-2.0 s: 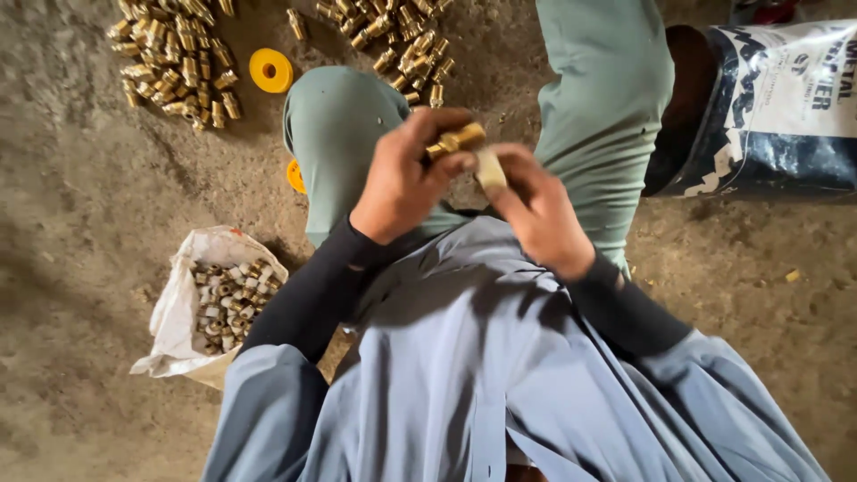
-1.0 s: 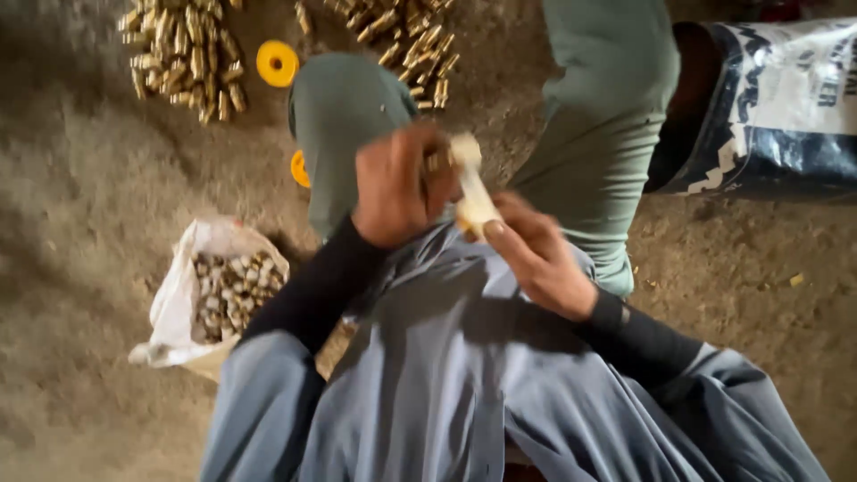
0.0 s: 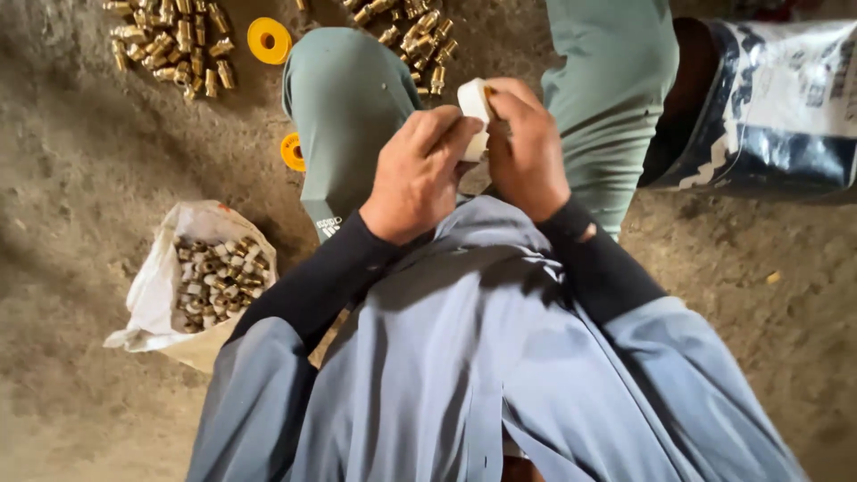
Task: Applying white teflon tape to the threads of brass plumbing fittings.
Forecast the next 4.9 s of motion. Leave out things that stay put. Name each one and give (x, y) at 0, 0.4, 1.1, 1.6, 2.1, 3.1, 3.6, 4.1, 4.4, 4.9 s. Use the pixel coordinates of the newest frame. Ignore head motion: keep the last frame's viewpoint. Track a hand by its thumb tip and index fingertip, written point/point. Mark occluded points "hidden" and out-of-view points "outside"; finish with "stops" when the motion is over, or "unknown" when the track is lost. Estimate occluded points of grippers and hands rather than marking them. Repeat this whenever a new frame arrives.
white teflon tape roll: (475, 102) (483, 39) (393, 120) (464, 74) (443, 52) (483, 114) (545, 172) (515, 135) (514, 154) (499, 200)
brass fitting: (469, 145) (246, 120) hidden hidden hidden hidden hidden hidden hidden hidden
brass fitting: hidden hidden hidden hidden hidden (435, 125) (494, 145) (503, 196) (495, 207) (463, 135)
left hand: (462, 174)/(477, 136) (264, 129)/(252, 120) (347, 139)/(337, 117) (389, 135)/(377, 109) (376, 143)/(375, 139) (420, 124)/(433, 93) (504, 166)/(501, 120) (504, 201)/(498, 175) (490, 198)/(478, 182) (474, 157)/(457, 134)
right hand: (487, 119)/(483, 102) (481, 48)/(490, 44) (400, 119)/(400, 121) (453, 83)/(459, 84) (438, 55)/(438, 66) (482, 142)/(474, 114) (544, 185)/(524, 163) (542, 176)/(519, 167) (537, 179)/(505, 160) (504, 205)/(492, 203)

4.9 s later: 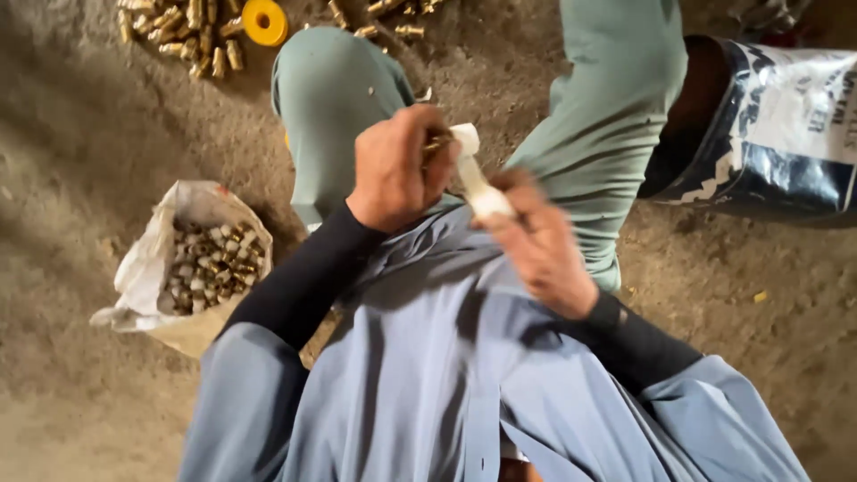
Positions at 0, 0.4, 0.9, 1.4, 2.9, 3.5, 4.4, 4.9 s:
white teflon tape roll: (490, 206) (461, 128) (497, 25) (445, 80) (498, 123) (510, 102) (498, 132) (469, 78)
brass fitting: (451, 141) (453, 168) (306, 55) hidden hidden hidden hidden hidden
brass fitting: hidden hidden hidden hidden (466, 75) (488, 149) (455, 115) (461, 124)
left hand: (463, 163)/(446, 140) (458, 185)/(442, 135) (303, 95)/(303, 69) (295, 156)/(290, 153) (482, 98)/(481, 54) (489, 147)/(481, 113) (456, 119)/(447, 101) (466, 151)/(465, 97)
right hand: (496, 211)/(484, 209) (474, 169)/(464, 143) (493, 41)/(502, 39) (446, 87)/(454, 82) (498, 140)/(489, 128) (539, 152)/(516, 128) (510, 134)/(479, 117) (484, 99)/(470, 78)

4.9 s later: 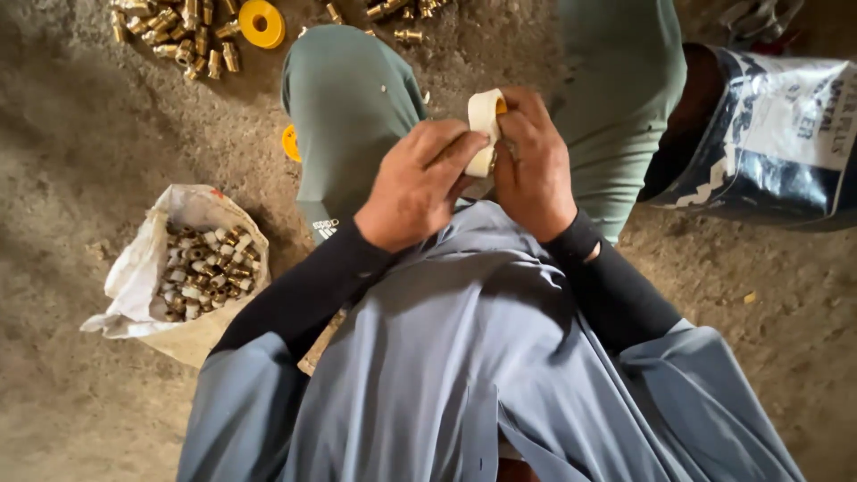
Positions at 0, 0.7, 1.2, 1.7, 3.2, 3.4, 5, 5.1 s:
white teflon tape roll: (486, 112) (473, 98) (474, 100) (468, 97) (507, 124) (536, 131) (513, 73) (509, 66)
brass fitting: (364, 87) (364, 87) (347, 79) (327, 70) (500, 161) (495, 166) hidden (224, 214)
left hand: (477, 186)/(483, 136) (218, 244)/(219, 238) (387, 83)/(387, 80) (340, 91)/(331, 82) (500, 168)/(490, 133) (506, 182)/(491, 148) (297, 126)/(294, 113) (229, 207)/(230, 217)
right hand: (499, 134)/(487, 112) (472, 107)/(479, 98) (473, 108)/(481, 104) (470, 107)/(477, 112) (540, 181)/(530, 150) (557, 163)/(537, 128) (514, 79)/(522, 92) (503, 73)/(513, 82)

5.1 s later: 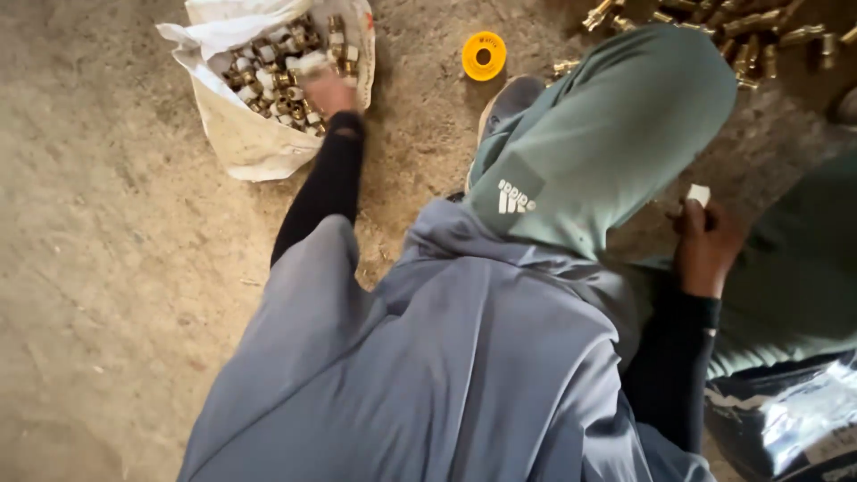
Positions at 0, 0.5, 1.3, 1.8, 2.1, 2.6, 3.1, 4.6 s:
white teflon tape roll: (698, 197) (662, 184) (615, 166) (684, 180) (722, 245) (704, 287) (720, 374) (736, 165)
brass fitting: hidden hidden hidden outside (726, 298) (699, 343) (726, 338) (642, 375)
left hand: (323, 62)/(313, 70) (557, 73)/(566, 59) (510, 75)/(510, 68) outside (714, 310)/(780, 259) (691, 358)/(724, 332) (719, 347)/(734, 327) (597, 351)/(668, 359)
right hand: (690, 200)/(684, 209) (632, 188)/(632, 192) (615, 172)/(614, 176) (691, 202)/(669, 184) (686, 268)/(710, 247) (680, 343)/(687, 316) (715, 384)/(698, 351) (719, 186)/(725, 188)

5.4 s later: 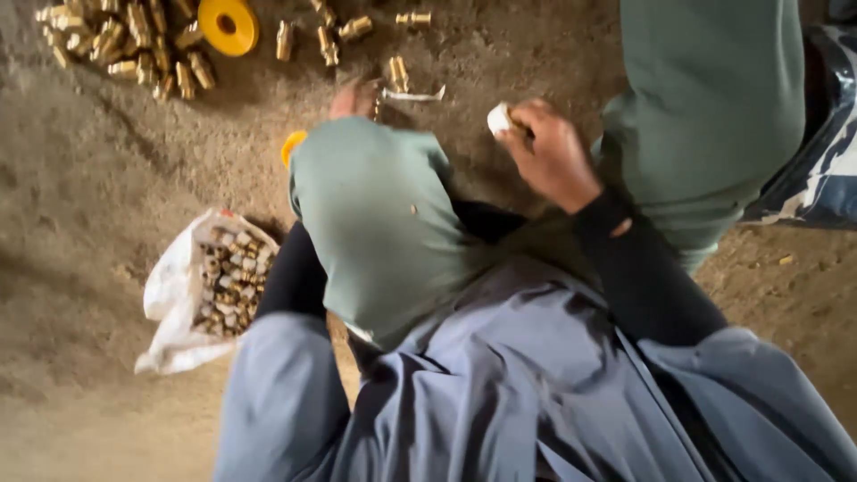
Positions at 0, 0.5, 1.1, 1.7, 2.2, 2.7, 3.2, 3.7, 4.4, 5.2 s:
white teflon tape roll: (502, 120) (520, 109) (610, 128) (644, 215) (638, 270) (672, 348) (669, 242) (607, 158) (708, 44) (552, 107)
brass fitting: hidden (350, 81) (505, 277) (620, 359) (563, 290) (580, 329) (564, 310) (593, 281) (252, 214) hidden
brass fitting: (398, 74) hidden hidden hidden hidden hidden hidden hidden hidden (370, 45)
left hand: (363, 109)/(354, 90) (352, 84)/(349, 67) (496, 292)/(511, 236) (609, 365)/(622, 344) (584, 310)/(571, 297) (597, 337)/(573, 321) (580, 303)/(548, 295) (577, 309)/(621, 287) (248, 196)/(244, 203) (359, 46)/(354, 36)
right hand: (502, 129)/(511, 118) (528, 117)/(527, 110) (593, 168)/(590, 136) (667, 289)/(660, 250) (659, 292)/(660, 265) (738, 408)/(659, 286) (696, 272)/(666, 241) (603, 178)/(618, 146) (688, 49)/(682, 46) (562, 111)/(559, 116)

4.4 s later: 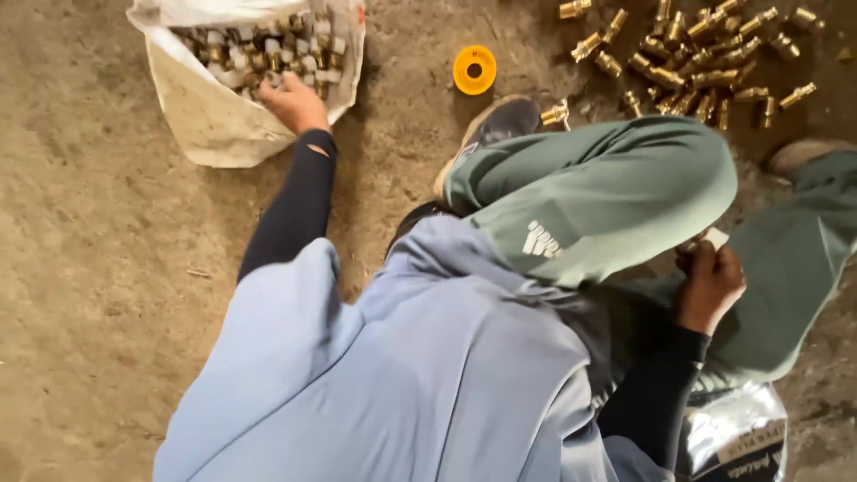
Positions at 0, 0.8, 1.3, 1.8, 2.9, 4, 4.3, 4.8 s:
white teflon tape roll: (714, 240) (616, 210) (689, 255) (648, 249) (612, 269) (683, 181) (650, 168) (600, 148)
brass fitting: hidden (509, 82) (706, 297) (638, 256) (635, 227) outside hidden hidden
left hand: (293, 68)/(279, 69) (507, 76)/(506, 69) (694, 296)/(758, 263) (629, 267)/(660, 249) (632, 236)/(640, 228) outside (342, 5)/outside outside
right hand: (707, 234)/(697, 232) (624, 215)/(612, 219) (659, 275)/(676, 259) (655, 269)/(634, 262) (610, 284)/(617, 265) (671, 183)/(663, 183) (640, 154)/(633, 160) (599, 151)/(597, 156)

